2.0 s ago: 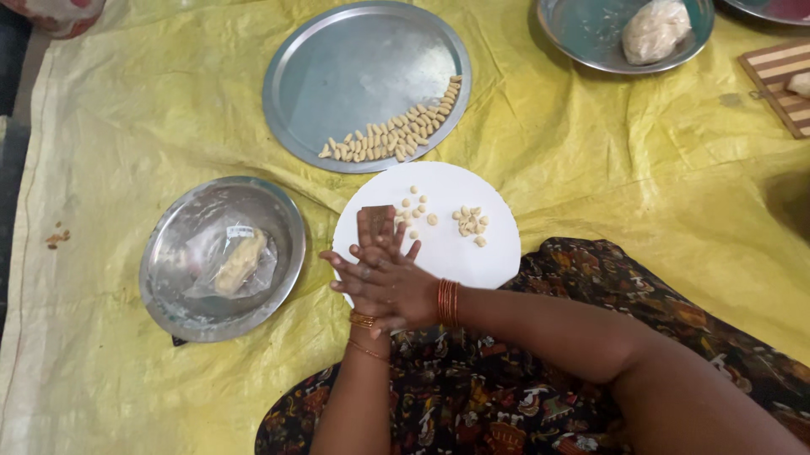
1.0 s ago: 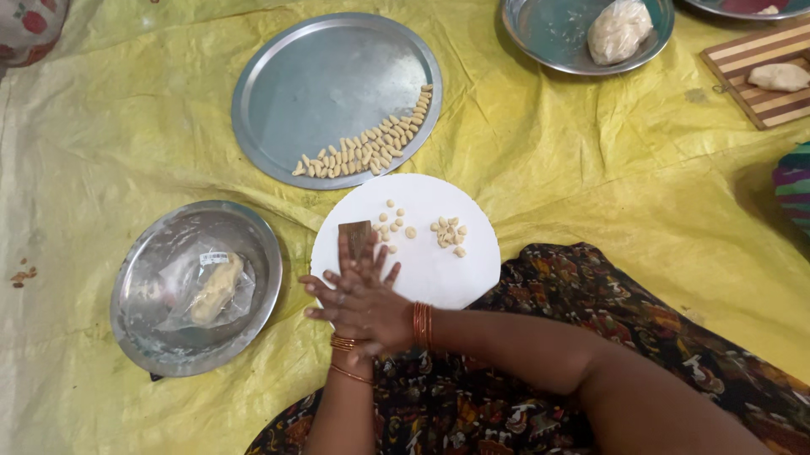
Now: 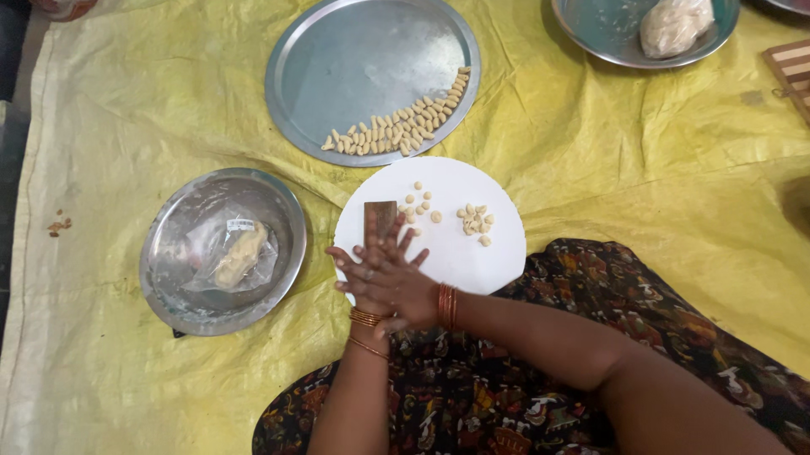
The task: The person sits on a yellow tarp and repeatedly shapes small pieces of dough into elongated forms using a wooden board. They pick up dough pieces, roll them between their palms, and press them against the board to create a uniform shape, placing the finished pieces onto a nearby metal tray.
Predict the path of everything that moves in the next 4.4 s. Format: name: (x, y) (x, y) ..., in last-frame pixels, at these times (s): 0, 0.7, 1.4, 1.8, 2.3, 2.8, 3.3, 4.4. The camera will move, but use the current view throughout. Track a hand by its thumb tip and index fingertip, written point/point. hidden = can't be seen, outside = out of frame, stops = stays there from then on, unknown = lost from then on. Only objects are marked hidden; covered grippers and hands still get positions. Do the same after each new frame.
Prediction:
small dough ball: hidden (395, 255) hidden hidden hidden hidden (406, 237) hidden
left hand: (327, 250)/(378, 209) (393, 244)/(396, 235) (401, 248)/(412, 245) (401, 247)/(412, 240) (404, 248)/(410, 247) (400, 249)/(405, 248) (396, 248)/(401, 245) (391, 246)/(389, 233)
right hand: (369, 332)/(335, 277) (399, 197)/(421, 149) (415, 252)/(403, 245) (416, 255)/(408, 246) (414, 250)/(412, 245) (410, 256)/(409, 244) (414, 241)/(409, 231) (406, 253)/(400, 245)

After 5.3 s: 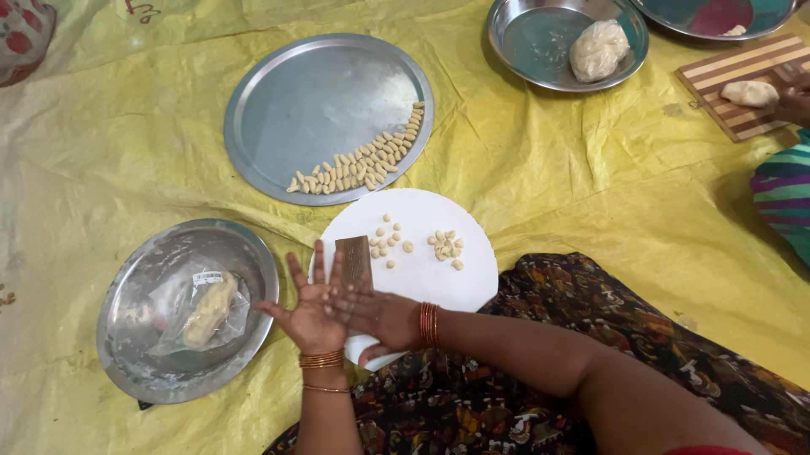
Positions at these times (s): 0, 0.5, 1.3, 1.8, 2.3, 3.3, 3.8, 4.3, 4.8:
left hand: (254, 306)/(293, 253) (275, 302)/(319, 254) (288, 292)/(330, 249) (287, 294)/(328, 251) (347, 276)/(362, 272) outside outside outside outside
right hand: (357, 373)/(324, 318) (362, 366)/(331, 310) (374, 356)/(340, 304) (367, 329)/(345, 315) (416, 262)/(410, 248) (444, 297)/(446, 287) (483, 321)/(504, 301) (453, 359)/(456, 329) outside/(380, 424)

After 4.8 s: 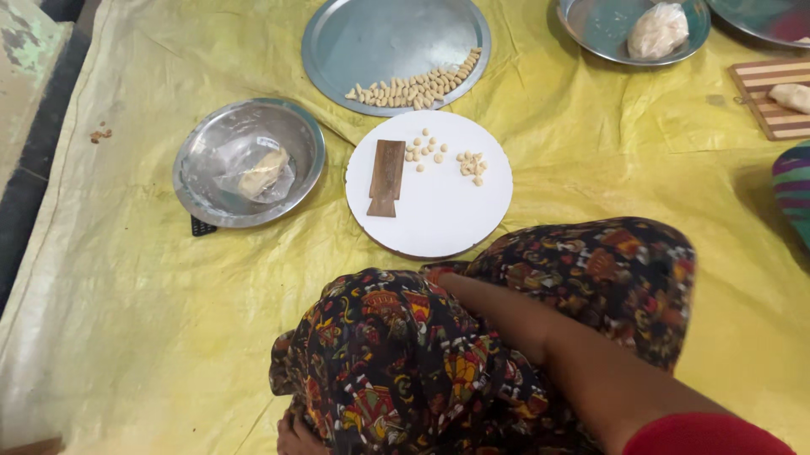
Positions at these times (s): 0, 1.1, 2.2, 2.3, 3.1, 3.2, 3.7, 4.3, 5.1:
left hand: (308, 395)/(301, 399) (229, 295)/(202, 295) (419, 140)/(424, 139) (413, 138)/(421, 138) (395, 154)/(422, 139) (390, 158)/(418, 143) (393, 166)/(425, 150) (426, 161)/(436, 149) (394, 160)/(434, 144)
right hand: (391, 304)/(406, 290) (462, 196)/(470, 195) (431, 182)/(429, 175) (429, 183)/(427, 176) (424, 183)/(418, 141) (434, 179)/(425, 139) (425, 191)/(414, 153) (424, 168)/(421, 139) (417, 186)/(411, 156)

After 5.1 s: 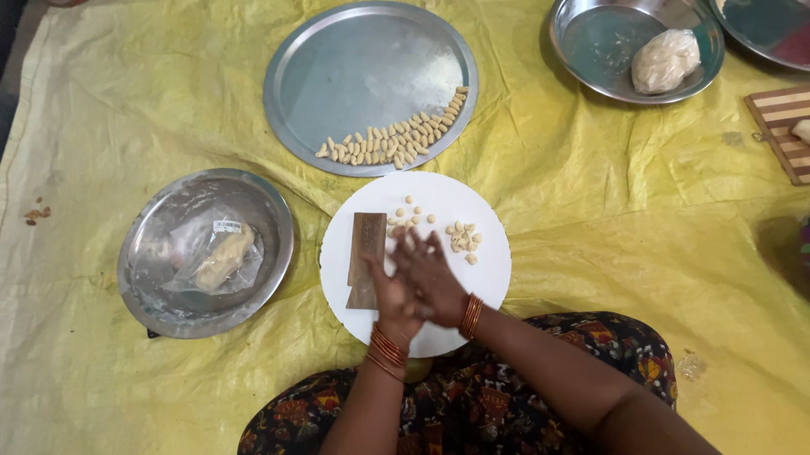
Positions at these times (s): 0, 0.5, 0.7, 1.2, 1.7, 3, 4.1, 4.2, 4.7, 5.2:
small dough ball: hidden hidden hidden hidden hidden (431, 248) (434, 224) stops
left hand: (363, 257)/(413, 229) (361, 255)/(412, 229) (386, 263)/(419, 238) (397, 263)/(417, 236) (381, 260)/(416, 234) (384, 248)/(408, 249) (397, 247)/(396, 245) (397, 247)/(396, 246) (396, 241)/(392, 234) outside/(459, 404)
right hand: (392, 310)/(384, 250) (396, 316)/(377, 255) (403, 307)/(383, 247) (402, 291)/(388, 239) (461, 268)/(450, 236) (424, 257)/(418, 247) (452, 245)/(445, 234) (449, 248)/(443, 237) (463, 224)/(457, 217) (461, 244)/(453, 226)

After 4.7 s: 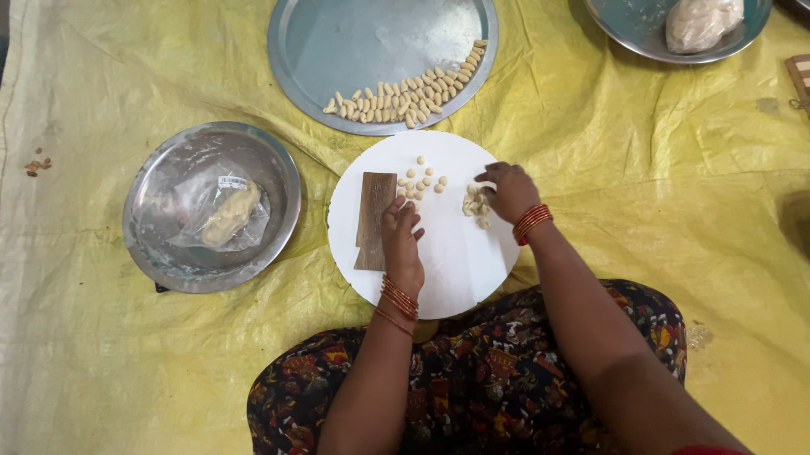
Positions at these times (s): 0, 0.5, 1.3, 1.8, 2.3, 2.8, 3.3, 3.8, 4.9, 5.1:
small dough piece: hidden hidden (445, 226) (456, 224) (470, 221) (488, 217) stops
left hand: (411, 205)/(407, 198) outside/(493, 391) (423, 217)/(406, 186) (415, 215)/(438, 186) (405, 231)/(456, 202) (407, 233)/(441, 198) (395, 229)/(437, 190) (398, 228)/(441, 193) (421, 235)/(459, 204) (381, 231)/(432, 192)
right hand: (481, 190)/(475, 182) (477, 211)/(470, 192) (445, 235)/(443, 217) (440, 286)/(424, 222) (431, 290)/(423, 214) (441, 302)/(418, 232) (432, 315)/(401, 247) (441, 322)/(408, 250) (425, 311)/(404, 247) (435, 318)/(411, 248)

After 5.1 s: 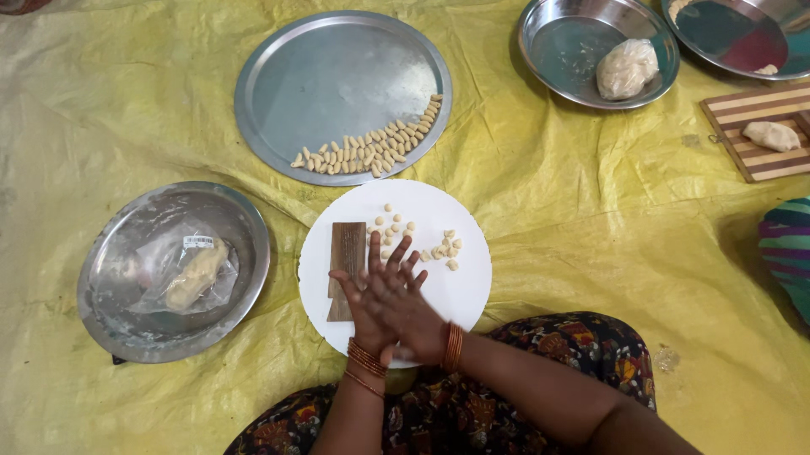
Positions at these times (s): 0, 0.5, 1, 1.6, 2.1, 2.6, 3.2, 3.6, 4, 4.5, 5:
small dough ball: hidden hidden hidden (404, 292) (403, 286) (398, 267) (393, 247) (393, 247) (393, 247) hidden hidden
left hand: (331, 275)/(380, 235) (334, 275)/(386, 236) (343, 274)/(390, 238) (386, 273)/(407, 273) (381, 269)/(400, 266) (381, 270)/(385, 268) (380, 270)/(382, 268) (379, 269)/(384, 268) (367, 266)/(378, 257) (361, 272)/(399, 243) (385, 285)/(411, 257)
right hand: (387, 357)/(361, 290) (361, 354)/(336, 282) (373, 260)/(395, 236) (396, 267)/(393, 242) (406, 291)/(401, 282) (412, 264)/(409, 245) (451, 243)/(448, 236) (419, 262)/(413, 259) (390, 299)/(384, 290) (382, 330)/(363, 273) (390, 328)/(369, 263)

